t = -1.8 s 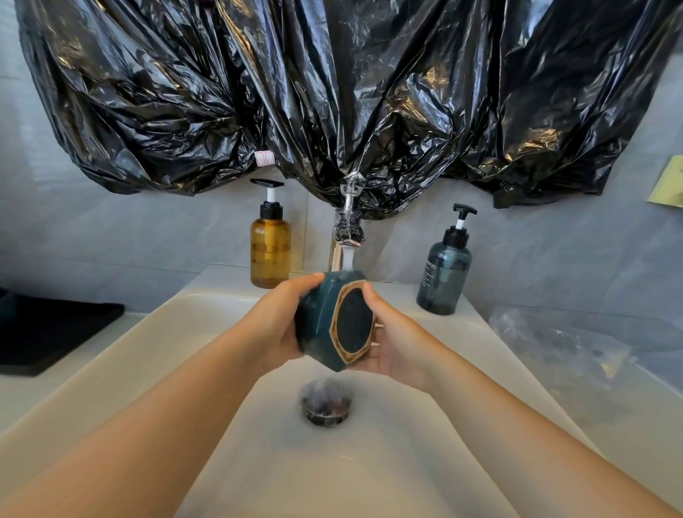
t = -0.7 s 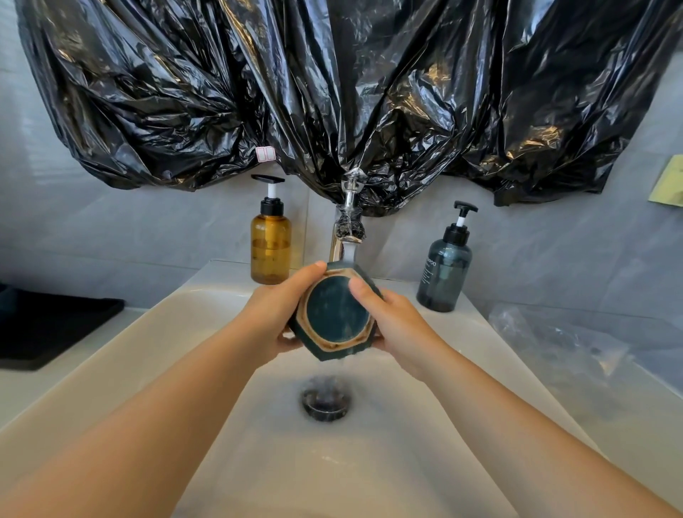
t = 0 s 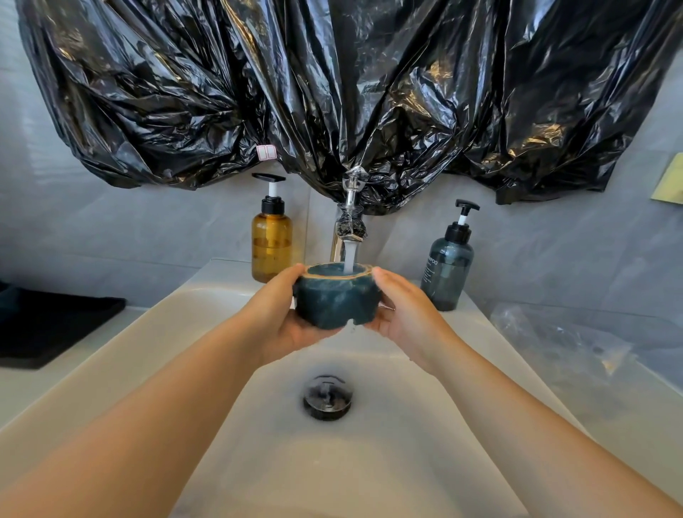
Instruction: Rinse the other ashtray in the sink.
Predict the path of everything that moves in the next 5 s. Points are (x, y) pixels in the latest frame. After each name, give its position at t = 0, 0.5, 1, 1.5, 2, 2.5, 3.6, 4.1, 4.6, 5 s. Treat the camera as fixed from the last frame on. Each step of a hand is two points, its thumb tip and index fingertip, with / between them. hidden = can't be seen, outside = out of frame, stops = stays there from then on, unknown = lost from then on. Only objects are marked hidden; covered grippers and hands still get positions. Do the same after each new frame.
dark teal hexagonal ashtray: (336, 296) (343, 304) (351, 309) (346, 314) (335, 340) (337, 333) (385, 276) (350, 301) (355, 306) (355, 317)
left hand: (313, 271)/(324, 285) (325, 263)/(332, 298) (320, 265)/(328, 327) (318, 283)/(321, 301) (294, 272)/(296, 294) (293, 268)/(297, 293) (296, 269)/(301, 300) (303, 269)/(298, 294) (300, 269)/(295, 295) (333, 291)/(324, 314)
right hand: (371, 270)/(353, 270) (377, 267)/(354, 306) (382, 269)/(351, 306) (375, 284)/(360, 322) (361, 310)/(355, 340) (364, 306)/(360, 332) (381, 277)/(404, 245) (374, 276)/(369, 295) (386, 290)/(375, 307) (384, 293)/(372, 311)

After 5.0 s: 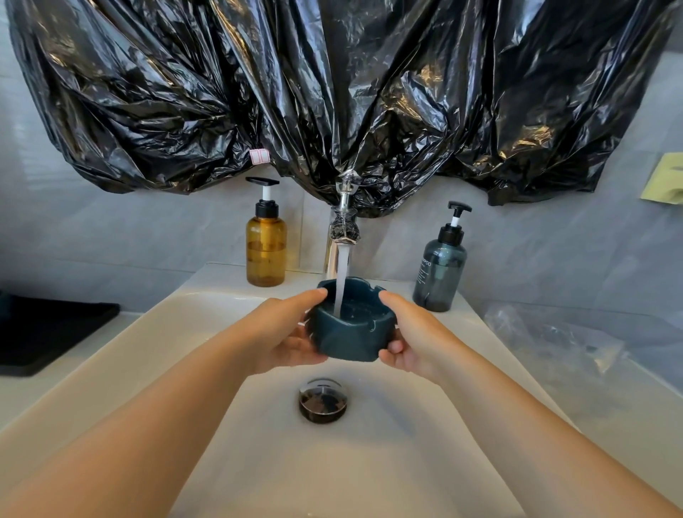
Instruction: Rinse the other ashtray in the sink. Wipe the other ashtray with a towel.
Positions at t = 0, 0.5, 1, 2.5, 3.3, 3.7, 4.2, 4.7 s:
dark teal hexagonal ashtray: (350, 319) (343, 329) (340, 334) outside outside (386, 437) (352, 366) (363, 349)
small gray towel: hidden hidden hidden outside outside outside (476, 488) (446, 457)
chrome faucet lever: (347, 185) (347, 185) (345, 198) stops
left hand: (327, 293)/(319, 317) (329, 299)/(317, 312) (336, 302)/(319, 308) outside outside (341, 385)/(323, 398) (333, 320)/(309, 336) (344, 312)/(325, 323)
right hand: (378, 295)/(366, 313) (370, 190)/(374, 162) (356, 211)/(355, 181) outside outside outside (453, 425)/(446, 421) (439, 464)/(467, 468)

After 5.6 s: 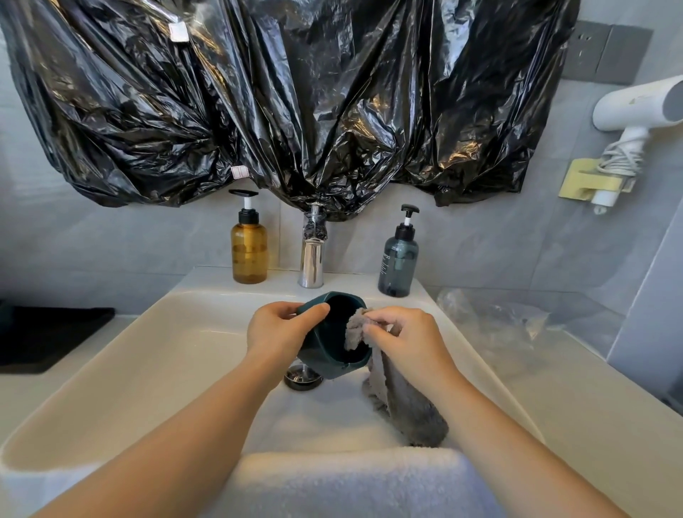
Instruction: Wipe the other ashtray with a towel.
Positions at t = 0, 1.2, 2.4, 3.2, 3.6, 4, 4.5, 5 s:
dark teal hexagonal ashtray: (333, 334) (332, 332) (375, 319) (368, 324) (360, 327) (368, 319) (357, 333) (355, 331)
left hand: (325, 303)/(310, 305) (328, 302)/(310, 304) (365, 333)/(349, 322) (365, 334)/(349, 312) (359, 339)/(350, 317) (371, 344)/(344, 313) (356, 337)/(346, 316) (356, 338)/(349, 308)
right hand: (368, 322)/(357, 313) (366, 325)/(381, 295) (359, 339)/(370, 334) (371, 347)/(384, 327) (380, 337)/(389, 311) (378, 331)/(389, 314) (381, 333)/(383, 320) (370, 337)/(378, 316)

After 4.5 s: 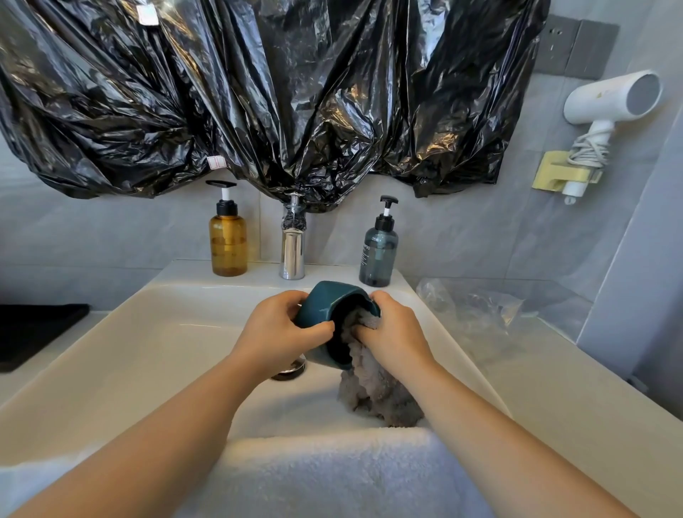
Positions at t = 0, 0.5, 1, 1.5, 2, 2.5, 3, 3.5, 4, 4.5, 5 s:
dark teal hexagonal ashtray: (336, 321) (334, 320) (339, 308) (347, 301) (342, 309) (339, 311) (338, 318) (339, 319) (341, 306) (347, 298) (346, 303)
left hand: (335, 325)/(324, 304) (334, 326)/(327, 297) (337, 315)/(318, 286) (343, 325)/(321, 303) (346, 329)/(322, 306) (340, 313)/(323, 305) (340, 310)/(319, 309) (340, 316)/(322, 312) (337, 308)/(325, 294) (344, 313)/(328, 300) (345, 321)/(326, 303)
right hand: (359, 321)/(362, 308) (350, 325)/(357, 305) (353, 319)/(361, 305) (360, 314)/(365, 306) (367, 311)/(367, 293) (365, 309)/(364, 290) (364, 309)/(363, 295) (361, 308)/(363, 295) (364, 309)/(368, 292) (367, 305)/(368, 297) (370, 307)/(366, 297)

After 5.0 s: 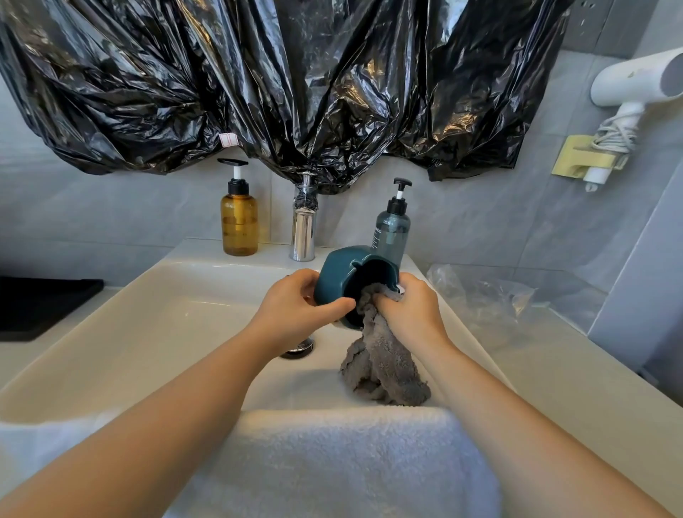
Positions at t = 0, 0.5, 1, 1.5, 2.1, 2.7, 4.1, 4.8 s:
dark teal hexagonal ashtray: (356, 284) (354, 291) (347, 310) (349, 308) (328, 314) (322, 307) (318, 301) (328, 304)
small gray towel: (382, 352) (385, 354) (382, 359) (382, 357) (380, 333) (369, 347) (358, 325) (356, 312)
left hand: (355, 302)/(337, 284) (355, 296)/(337, 283) (349, 290)/(336, 293) (350, 296)/(343, 291) (325, 279)/(313, 299) (315, 272)/(310, 293) (305, 268)/(308, 292) (318, 276)/(318, 298)
right hand: (380, 290)/(377, 280) (381, 290)/(376, 280) (371, 300)/(368, 288) (374, 291)/(374, 283) (372, 281)/(380, 272) (349, 309)/(339, 288) (327, 331)/(336, 272) (320, 352)/(322, 280)

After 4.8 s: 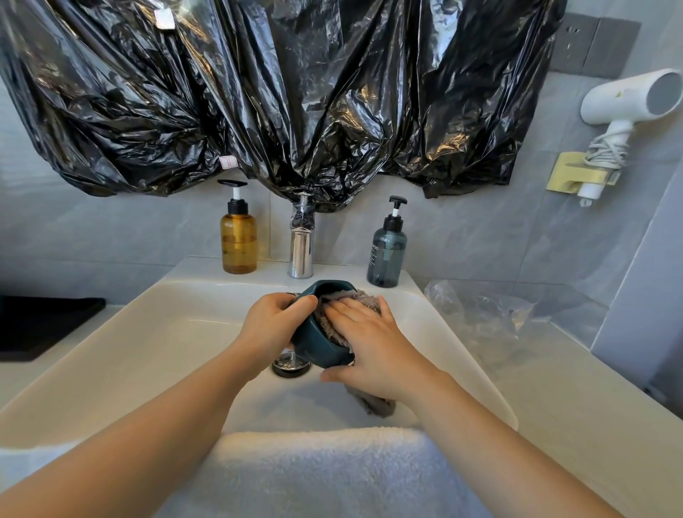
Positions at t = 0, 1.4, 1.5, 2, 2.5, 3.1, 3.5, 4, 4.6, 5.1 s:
dark teal hexagonal ashtray: (323, 323) (326, 322) (325, 320) (325, 320) (316, 306) (350, 331) (353, 335) (310, 332) (309, 330) (315, 332)
small gray towel: (350, 331) (367, 302) (362, 301) (363, 361) (382, 380) (380, 395) (380, 395) (377, 380) (373, 369) (389, 355)
left hand: (313, 295)/(313, 317) (316, 295)/(320, 305) (313, 294)/(316, 303) (311, 290)/(315, 308) (287, 278)/(294, 294) (331, 301)/(340, 296) (351, 343)/(350, 346) (317, 301)/(319, 314) (314, 298)/(317, 312) (319, 301)/(322, 311)
right hand: (316, 372)/(317, 299) (312, 360)/(320, 296) (310, 356)/(329, 310) (318, 363)/(321, 338) (367, 302)/(374, 321) (377, 307)/(366, 313) (375, 296)/(358, 315) (380, 346)/(387, 355) (371, 354)/(374, 367) (414, 282)/(407, 299)

